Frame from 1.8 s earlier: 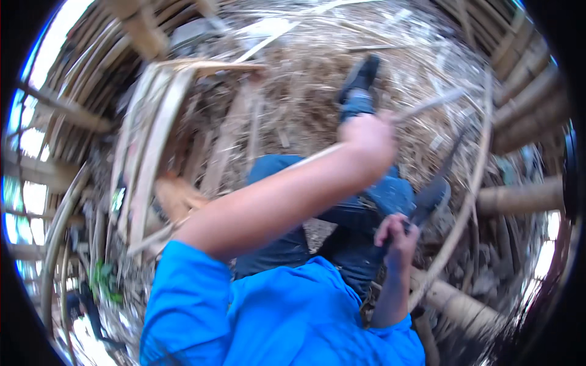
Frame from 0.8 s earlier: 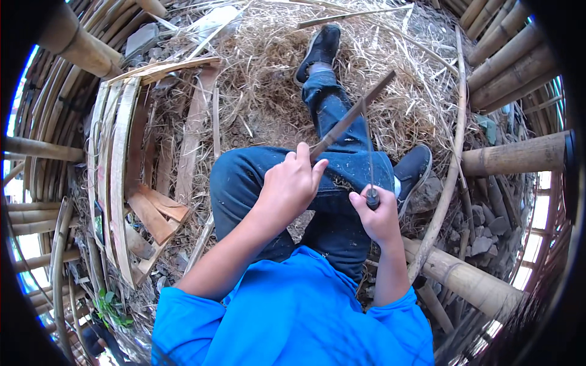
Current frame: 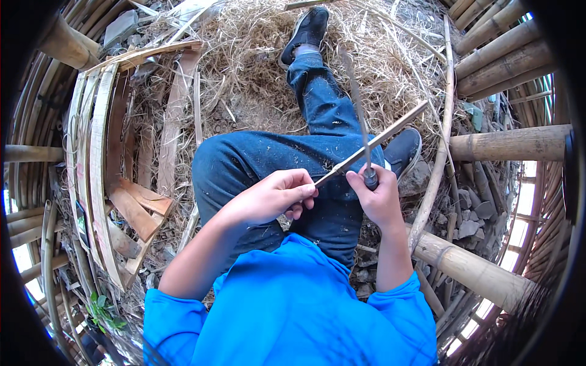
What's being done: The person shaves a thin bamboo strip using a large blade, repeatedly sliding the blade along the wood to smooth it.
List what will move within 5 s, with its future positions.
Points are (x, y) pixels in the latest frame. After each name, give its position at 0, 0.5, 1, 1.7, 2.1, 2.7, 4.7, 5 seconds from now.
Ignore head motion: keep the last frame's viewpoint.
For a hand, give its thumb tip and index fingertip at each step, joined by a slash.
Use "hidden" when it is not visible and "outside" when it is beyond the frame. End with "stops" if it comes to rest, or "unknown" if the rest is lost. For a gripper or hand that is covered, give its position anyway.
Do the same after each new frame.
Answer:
long thin bamboo strip: (325, 178) (322, 171) (338, 188) (332, 195) (328, 196) (325, 194) (298, 196) (307, 194)
machete with black handle: (361, 119) (432, 136) (347, 133) (329, 162) (327, 162) (325, 166) (286, 167) (300, 168)
left hand: (314, 185)/(313, 193) (327, 185)/(319, 197) (329, 196)/(318, 216) (323, 208)/(313, 229) (320, 207)/(310, 231) (312, 206)/(302, 230) (294, 217)/(291, 233) (298, 215)/(290, 221)
right hand: (351, 172)/(355, 178) (363, 162)/(367, 177) (368, 187)/(377, 192) (378, 181)/(383, 180) (376, 176)/(383, 176) (379, 168)/(384, 173) (342, 195)/(347, 188) (361, 181)/(364, 176)

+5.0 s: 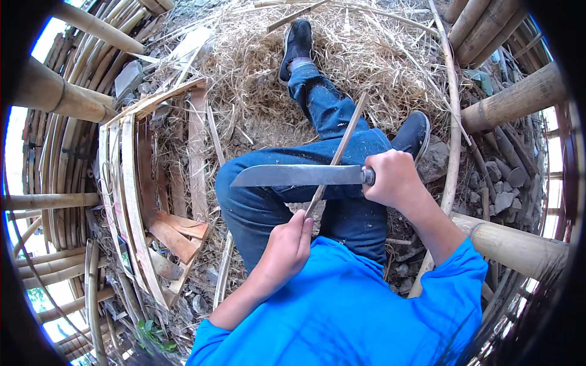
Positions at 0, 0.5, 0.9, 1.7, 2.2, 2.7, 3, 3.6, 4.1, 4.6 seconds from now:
long thin bamboo strip: (317, 197) (314, 198) (304, 199) (312, 207) (319, 208) (305, 205) (314, 202) (322, 210) (342, 233) (328, 210)
machete with black handle: (309, 175) (324, 140) (363, 106) (416, 108) (330, 161) (418, 118) (304, 171) (316, 187) (416, 94) (323, 183)
left hand: (311, 217)/(306, 224) (309, 215)/(310, 216) (299, 222)/(299, 230) (307, 226)/(309, 241) (310, 230)/(307, 236) (303, 220)/(302, 235) (304, 216)/(303, 236) (317, 223)/(313, 238) (330, 243)/(322, 254) (322, 225)/(315, 237)
right hand: (369, 175)/(371, 170) (387, 140)/(388, 134) (402, 147)/(406, 147) (391, 158)/(399, 171) (388, 167)/(390, 165) (407, 151)/(413, 162) (360, 195)/(366, 191) (377, 193)/(380, 189) (425, 132)/(431, 141) (369, 201)/(373, 197)

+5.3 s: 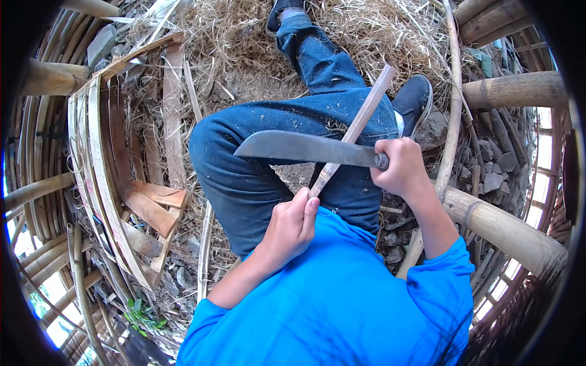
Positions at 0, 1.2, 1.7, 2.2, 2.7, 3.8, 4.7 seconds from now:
long thin bamboo strip: (323, 178) (316, 168) (312, 173) (319, 177) (314, 174) (317, 180) (298, 168)
machete with black handle: (316, 149) (324, 111) (295, 139) (303, 146) (340, 99) (350, 95) (284, 144)
left hand: (316, 196)/(308, 207) (305, 182)/(307, 197) (302, 183)/(314, 198) (310, 192)/(308, 207) (305, 192)/(302, 208) (306, 200)/(304, 214) (293, 182)/(292, 200)
right hand: (376, 157)/(377, 151) (351, 163)/(365, 160) (342, 178)/(353, 157) (356, 166)/(371, 150) (384, 131)/(396, 118) (386, 126)/(407, 122) (340, 158)/(355, 157)

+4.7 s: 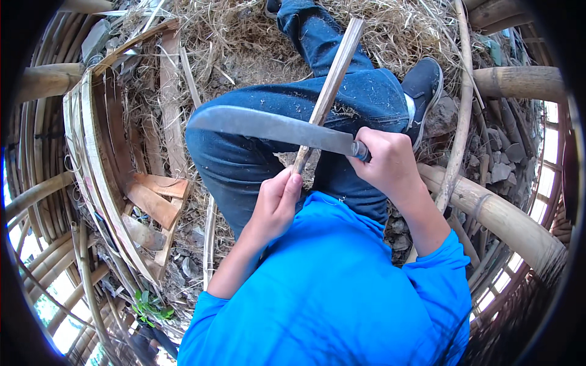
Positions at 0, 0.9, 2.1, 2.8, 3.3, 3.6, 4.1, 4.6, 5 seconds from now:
long thin bamboo strip: (303, 156) (307, 147) (258, 163) (258, 163) (258, 163) (247, 165) (262, 183) (176, 234) (207, 71)
machete with black handle: (288, 131) (316, 105) (351, 54) (270, 132) (447, 113) (424, 92) (420, 95) (439, 97) (461, 121)
left hand: (299, 172)/(297, 191) (299, 169)/(290, 179) (261, 167)/(242, 141) unknown
right hand: (349, 145)/(365, 145) (381, 94)/(393, 106) (328, 114)/(339, 135) (264, 257)/(263, 256) (404, 139)/(398, 144) (378, 137)/(374, 143) (384, 125)/(380, 132) (412, 108)/(403, 110) (438, 117)/(428, 124)

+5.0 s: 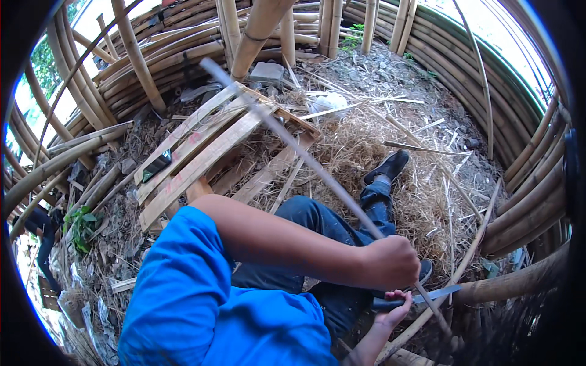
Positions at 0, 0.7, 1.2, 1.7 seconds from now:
long thin bamboo strip: (334, 186) (483, 145) (352, 88) (305, 192)
machete with black handle: (427, 296) (418, 275) (408, 260) (408, 252)
left hand: (401, 270)/(395, 264) (476, 144)/(469, 146) (346, 50)/(350, 82) (251, 158)/(260, 174)
right hand: (413, 290)/(404, 292) (399, 273)/(390, 276) (382, 259)/(377, 261) (378, 255)/(376, 258)

